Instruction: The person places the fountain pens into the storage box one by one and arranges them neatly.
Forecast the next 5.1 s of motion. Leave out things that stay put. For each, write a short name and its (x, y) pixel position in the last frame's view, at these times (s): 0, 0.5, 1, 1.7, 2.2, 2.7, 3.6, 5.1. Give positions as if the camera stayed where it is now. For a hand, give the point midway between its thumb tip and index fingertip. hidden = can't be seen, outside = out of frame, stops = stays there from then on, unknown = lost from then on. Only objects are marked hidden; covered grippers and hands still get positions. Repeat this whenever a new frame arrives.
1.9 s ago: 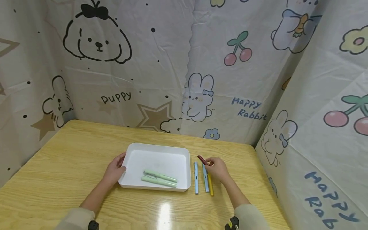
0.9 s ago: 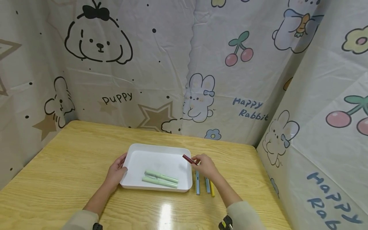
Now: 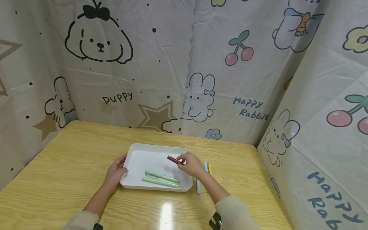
dark red fountain pen: (177, 162) (169, 163) (164, 167) (160, 169) (158, 170) (158, 169) (158, 172) (164, 173)
right hand: (177, 162) (170, 163) (165, 167) (160, 168) (159, 169) (158, 168) (159, 170) (179, 154)

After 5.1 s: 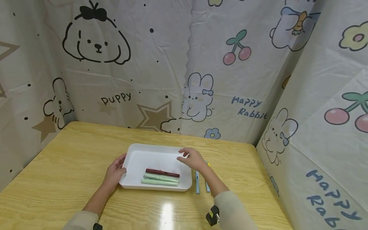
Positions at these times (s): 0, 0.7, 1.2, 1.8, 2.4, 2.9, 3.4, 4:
yellow fountain pen: (209, 165) (209, 165) (209, 165) (209, 165) (213, 178) (216, 177) (215, 172) (214, 169)
right hand: (178, 154) (195, 154) (206, 158) (209, 166) (209, 170) (211, 170) stops

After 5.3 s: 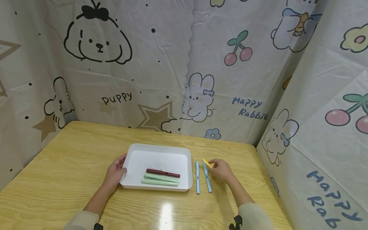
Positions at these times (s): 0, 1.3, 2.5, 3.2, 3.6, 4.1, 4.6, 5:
yellow fountain pen: (210, 166) (200, 163) (188, 162) (179, 162) (173, 162) (167, 163) (165, 164) (162, 165)
right hand: (208, 165) (198, 162) (186, 161) (177, 161) (172, 161) (167, 162) (164, 163) (162, 163)

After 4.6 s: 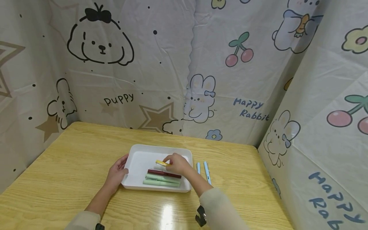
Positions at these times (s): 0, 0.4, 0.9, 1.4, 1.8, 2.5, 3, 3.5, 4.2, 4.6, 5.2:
right hand: (166, 164) (163, 164) (160, 165) (160, 165) (159, 164) (159, 165) (162, 162) (166, 159) (181, 155) (190, 155) (200, 157)

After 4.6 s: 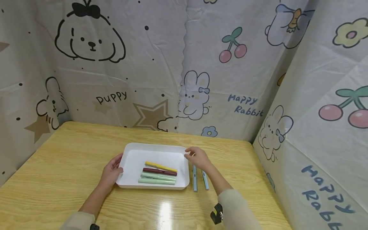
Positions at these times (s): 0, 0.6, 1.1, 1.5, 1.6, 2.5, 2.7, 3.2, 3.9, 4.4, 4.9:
light blue fountain pen: (205, 177) (205, 177) (205, 177) (205, 177) (205, 177) (205, 173) (205, 168) (204, 167) (202, 162) (197, 157) (192, 154)
right hand: (185, 152) (195, 154) (202, 159) (203, 162) (203, 163) (201, 164) (202, 165) (203, 166) (202, 162) (198, 157) (194, 155)

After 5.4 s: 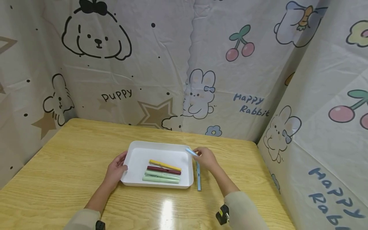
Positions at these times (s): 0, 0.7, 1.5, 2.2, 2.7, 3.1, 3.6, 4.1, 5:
light blue fountain pen: (195, 155) (184, 153) (172, 154) (164, 157) (162, 158) (162, 159) stops
right hand: (193, 153) (182, 153) (170, 153) (163, 156) (161, 158) (161, 158) (160, 159) (160, 159) (163, 156)

